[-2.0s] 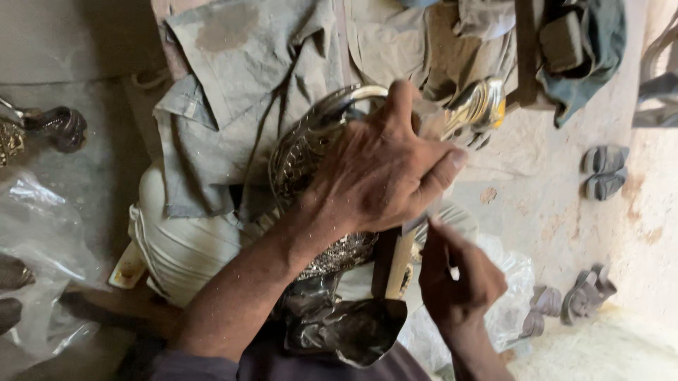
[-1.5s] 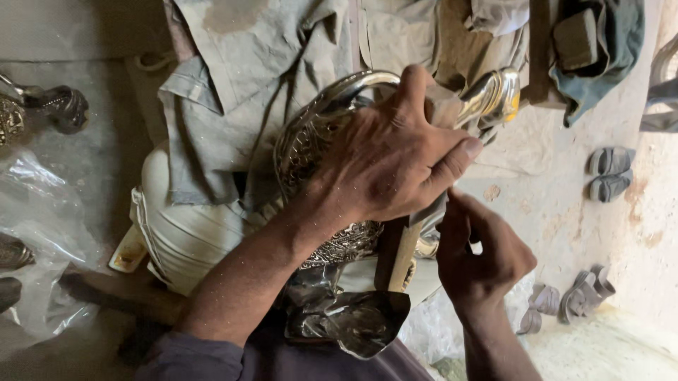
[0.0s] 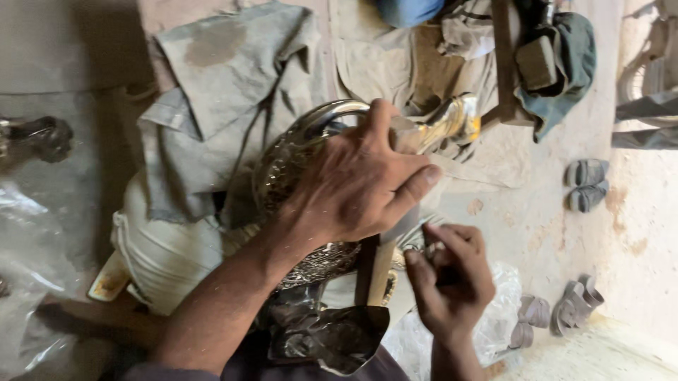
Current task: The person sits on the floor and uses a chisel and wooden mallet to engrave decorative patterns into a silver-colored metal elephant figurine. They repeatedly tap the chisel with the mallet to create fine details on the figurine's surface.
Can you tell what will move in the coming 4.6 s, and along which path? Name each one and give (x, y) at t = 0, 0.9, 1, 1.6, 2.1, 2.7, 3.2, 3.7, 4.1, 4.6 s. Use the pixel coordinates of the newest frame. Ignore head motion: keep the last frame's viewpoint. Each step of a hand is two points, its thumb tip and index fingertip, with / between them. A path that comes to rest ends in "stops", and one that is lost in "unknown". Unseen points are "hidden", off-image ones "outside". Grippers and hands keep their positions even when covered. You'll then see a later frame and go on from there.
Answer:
small engraving chisel: (432, 250) (407, 241) (406, 236) (402, 231) (407, 227) (401, 228) (398, 235) (396, 242) (401, 239) (406, 214)
left hand: (433, 182)/(414, 176) (433, 169)/(414, 165) (433, 167)/(416, 163) (431, 175)/(410, 168) (435, 185)/(417, 168) (430, 196)/(417, 167) (431, 198)/(415, 170) (432, 195)/(416, 166) (435, 196)/(414, 169) (427, 195)/(415, 167)
right hand: (417, 253)/(434, 227) (405, 255)/(413, 230) (410, 246)/(414, 226) (412, 239)/(417, 227) (416, 234)/(423, 228) (413, 242)/(418, 232) (405, 236)/(412, 232) (404, 235)/(411, 227) (409, 229)/(415, 228) (410, 232)/(419, 234)

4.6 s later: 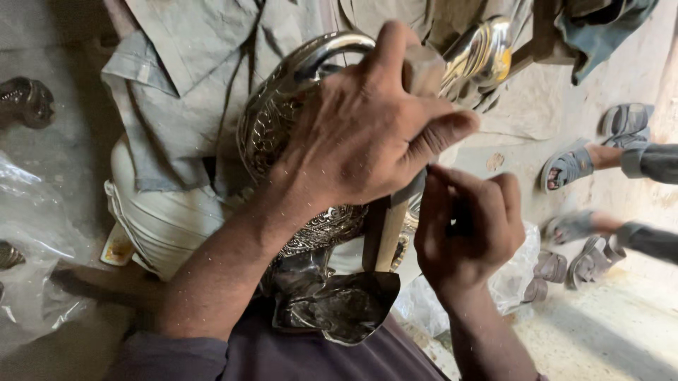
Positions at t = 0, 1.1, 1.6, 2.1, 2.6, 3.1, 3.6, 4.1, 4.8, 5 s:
wooden mallet stick: (398, 175) (401, 187) (396, 185) (396, 185) (402, 193) (574, 127) (341, 53) (395, 43) (368, 54) (364, 108)
small engraving chisel: (430, 170) (422, 212) (403, 277) (381, 355) (228, 264) (325, 187) (328, 191) (326, 192) (330, 182) (327, 183)
flat sharpening stone: (411, 188) (411, 202) (212, 243) (205, 315) stops
left hand: (460, 147)/(443, 112) (475, 159)/(447, 116) (103, 245)/(199, 189) (318, 343)/(311, 307) (255, 260)/(222, 231) (366, 207)/(337, 154) (357, 207)/(344, 185) (359, 208)/(340, 180) (362, 199)/(344, 170) (361, 193)/(340, 185)
right hand: (435, 191)/(446, 193) (433, 196)/(442, 194) (458, 231)/(479, 205) (454, 364)/(478, 344) (394, 262)/(428, 224) (508, 263)/(570, 202) (527, 202)/(587, 168) (538, 189)/(564, 167) (553, 176)/(563, 168) (565, 176)/(573, 179)

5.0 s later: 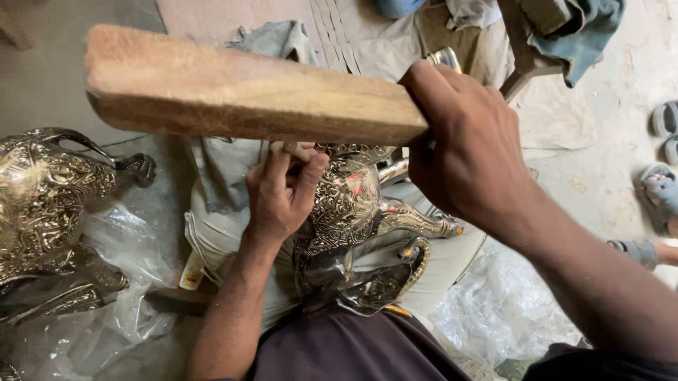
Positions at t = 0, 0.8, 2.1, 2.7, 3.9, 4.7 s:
wooden mallet stick: (318, 106) (461, 130) (479, 120) (486, 114) (506, 108) (507, 125)
small engraving chisel: (300, 152) (332, 159) hidden (332, 156) (324, 165) (323, 167)
left hand: (321, 155)/(311, 155) (352, 158)/(338, 141) (348, 162)/(336, 145) (347, 157)/(339, 149) (345, 161)/(326, 148) (344, 162)/(326, 152)
right hand: (427, 106)/(423, 103) (492, 135)/(491, 112) (499, 123)/(504, 97) (487, 111)/(496, 86) (520, 94)/(518, 98) (513, 116)/(510, 117)

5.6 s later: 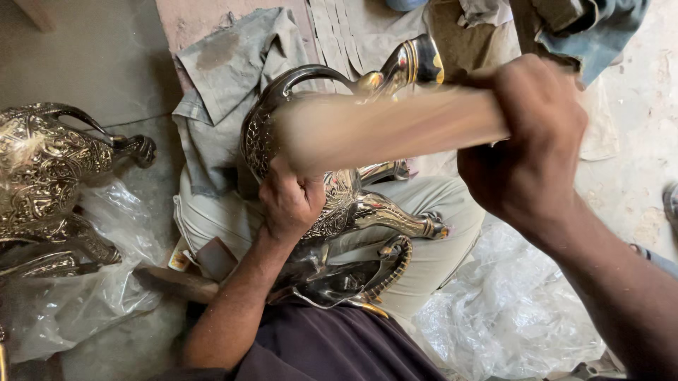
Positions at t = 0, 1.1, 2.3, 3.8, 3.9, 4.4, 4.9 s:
wooden mallet stick: (445, 119) (456, 120) (431, 120) (466, 144) (484, 133) (464, 146) (418, 158)
small engraving chisel: hidden (304, 160) (297, 154) (252, 146) (276, 134) (388, 151) (392, 149)
left hand: (314, 159)/(300, 147) (322, 161)/(302, 144) (313, 157)/(298, 141) (274, 151)/(246, 133) (304, 146)/(278, 116) (377, 163)/(392, 140) (382, 162)/(401, 142)
right hand: (453, 103)/(473, 96) (455, 99)/(475, 101) (450, 105)/(467, 120) (485, 181)/(527, 192) (456, 204)/(482, 208) (425, 218)/(453, 210) (420, 213)/(448, 214)

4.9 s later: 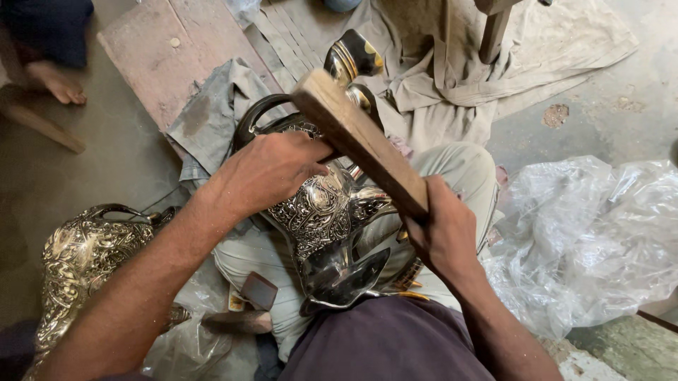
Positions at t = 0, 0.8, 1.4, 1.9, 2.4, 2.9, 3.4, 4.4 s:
wooden mallet stick: (371, 150) (368, 155) (389, 138) (399, 136) (388, 101) (320, 139) (370, 134) (307, 161)
small engraving chisel: (329, 157) (329, 158) (344, 151) (318, 123) (259, 186) hidden hidden hidden
left hand: (327, 172)/(334, 148) (329, 172)/(343, 147) (326, 170)/(336, 144) (321, 146)/(312, 130) (282, 176)/(258, 177) (282, 187)/(249, 184) (289, 198)/(289, 201) (283, 199)/(278, 195)
right hand: (393, 200)/(420, 192) (398, 212)/(423, 198) (408, 213)/(428, 194) (409, 211)/(429, 192) (435, 149)/(434, 110) (373, 113)/(369, 108) (347, 123)/(347, 112) (346, 131)/(316, 119)

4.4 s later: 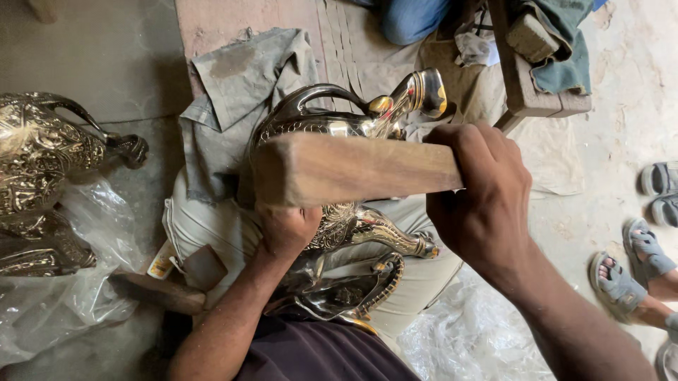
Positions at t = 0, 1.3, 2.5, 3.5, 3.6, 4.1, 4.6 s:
wooden mallet stick: (397, 169) (420, 112) (336, 137) (415, 134) (394, 143) (487, 263) (464, 168)
small engraving chisel: hidden (293, 175) hidden hidden hidden (268, 163) (370, 163)
left hand: (316, 186)/(312, 180) (315, 172)/(303, 168) (313, 172)/(306, 168) (328, 160)/(319, 154) (303, 156)/(297, 147) (288, 170)/(271, 142) (385, 172)/(377, 151)
right hand: (452, 163)/(437, 139) (442, 190)/(470, 139) (417, 121)/(409, 108) (424, 121)/(429, 119) (452, 154)/(464, 142) (463, 277)/(471, 276) (440, 250)/(481, 221)

